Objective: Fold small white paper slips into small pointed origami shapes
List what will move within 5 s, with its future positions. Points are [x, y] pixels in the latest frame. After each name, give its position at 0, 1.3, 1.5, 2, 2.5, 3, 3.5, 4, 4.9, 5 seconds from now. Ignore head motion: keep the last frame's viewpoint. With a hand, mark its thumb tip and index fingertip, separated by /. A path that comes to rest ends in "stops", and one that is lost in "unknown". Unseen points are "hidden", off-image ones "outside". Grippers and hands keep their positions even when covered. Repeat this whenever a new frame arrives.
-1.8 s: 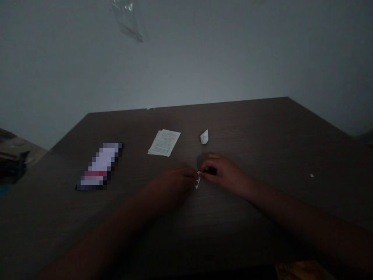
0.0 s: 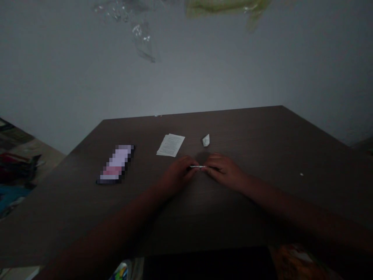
right hand: [201, 168]/[204, 174] [201, 171]/[205, 174] [200, 170]/[205, 175] [201, 169]/[204, 174] [205, 168]/[207, 173] [203, 171]/[205, 176] [205, 168]/[203, 169] [207, 169]/[202, 172] [206, 169]/[203, 162] [204, 171]/[201, 162]

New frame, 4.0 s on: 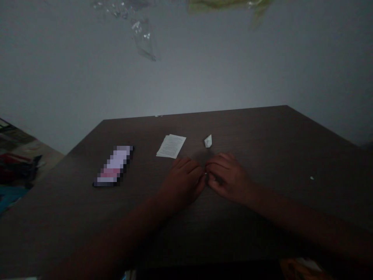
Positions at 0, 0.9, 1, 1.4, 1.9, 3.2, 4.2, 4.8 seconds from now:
left hand: [202, 174]/[201, 179] [197, 170]/[197, 172] [198, 172]/[199, 173] [201, 175]/[203, 176] [200, 176]/[201, 170] [194, 179]/[204, 177] [191, 192]/[205, 185] [191, 190]/[203, 186]
right hand: [209, 172]/[203, 175] [207, 171]/[204, 164] [205, 173]/[202, 164] [204, 172]/[202, 169] [201, 173]/[202, 171] [207, 176]/[203, 179] [210, 184]/[205, 190] [210, 185]/[203, 186]

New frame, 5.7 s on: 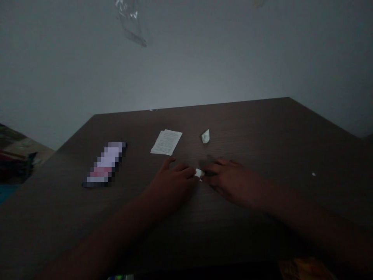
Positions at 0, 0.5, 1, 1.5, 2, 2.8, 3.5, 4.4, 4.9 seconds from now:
small folded white paper slip: [199, 173] [201, 175] [199, 178] [200, 176] stops
left hand: [192, 186]/[196, 185] [192, 185]/[200, 186] [194, 179]/[201, 178] [196, 181]/[199, 182] [196, 181]/[199, 183] [197, 182]/[202, 182] [198, 182]/[202, 184] [197, 184]/[203, 184] [196, 182]/[203, 180]
right hand: [210, 183]/[200, 184] [210, 181]/[201, 179] [206, 178]/[200, 178] [202, 182]/[198, 179] [204, 178]/[198, 177] [207, 173]/[203, 175] [207, 181]/[206, 179] [211, 173]/[210, 172] [209, 174]/[207, 175]

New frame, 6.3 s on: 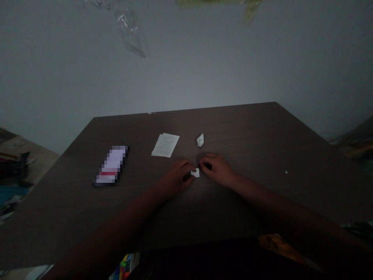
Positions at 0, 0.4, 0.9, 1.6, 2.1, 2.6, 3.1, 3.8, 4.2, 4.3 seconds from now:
small folded white paper slip: [196, 173] [193, 170] [195, 172] [195, 169] [194, 168] [195, 166] [192, 164] stops
left hand: [192, 178]/[196, 174] [192, 173]/[192, 172] [194, 169]/[192, 173] [194, 165]/[191, 169] [193, 164]/[190, 168] [193, 162]/[191, 167] [191, 161]/[188, 166] [191, 169]/[185, 162] [190, 169]/[184, 161] [192, 170]/[188, 163]
right hand: [200, 167]/[199, 169] [195, 172]/[195, 174] [194, 168]/[193, 173] [193, 165]/[194, 170] [193, 163]/[194, 169] [194, 162]/[195, 168] [191, 165]/[193, 166] [189, 166]/[197, 161] [190, 167]/[200, 162] [191, 168]/[197, 162]

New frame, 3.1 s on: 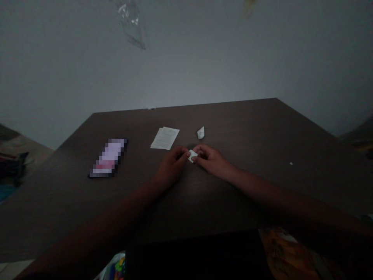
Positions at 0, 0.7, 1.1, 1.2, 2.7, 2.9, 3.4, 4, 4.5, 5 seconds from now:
small folded white paper slip: [192, 156] [190, 156] [190, 156] [191, 156] [195, 166] [194, 158] [192, 154] [191, 155] [193, 159] [194, 158]
left hand: [191, 153]/[188, 158] [191, 161]/[185, 154] [189, 161]/[184, 154] [191, 162]/[187, 156] [193, 163]/[192, 168] [188, 158]/[186, 162] [185, 153]/[181, 156] [183, 156]/[181, 159] [188, 165]/[192, 158] [187, 163]/[191, 162]
right hand: [190, 158]/[193, 158] [189, 159]/[197, 154] [189, 159]/[200, 154] [191, 161]/[197, 155] [197, 162]/[198, 165] [200, 156]/[201, 158] [202, 153]/[202, 155] [198, 161]/[193, 155] [198, 163]/[192, 164] [198, 162]/[193, 163]

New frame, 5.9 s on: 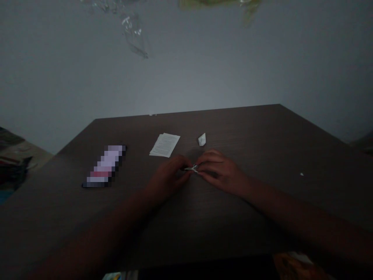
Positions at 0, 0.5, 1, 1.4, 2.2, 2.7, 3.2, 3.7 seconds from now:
small folded white paper slip: [194, 169] [196, 164] [196, 161] [200, 162] [196, 162] [200, 162] [200, 170] [199, 180]
left hand: [190, 171]/[192, 170] [188, 168]/[189, 168] [188, 164]/[188, 167] [191, 164]/[190, 166] [195, 168]/[190, 163] [197, 165]/[191, 172] [197, 175]/[196, 183] [197, 182]/[203, 178]
right hand: [197, 172]/[194, 175] [203, 166]/[199, 167] [204, 162]/[201, 166] [199, 166]/[204, 162] [200, 160]/[206, 156] [200, 161]/[206, 157] [200, 164]/[199, 160] [202, 170]/[202, 168]

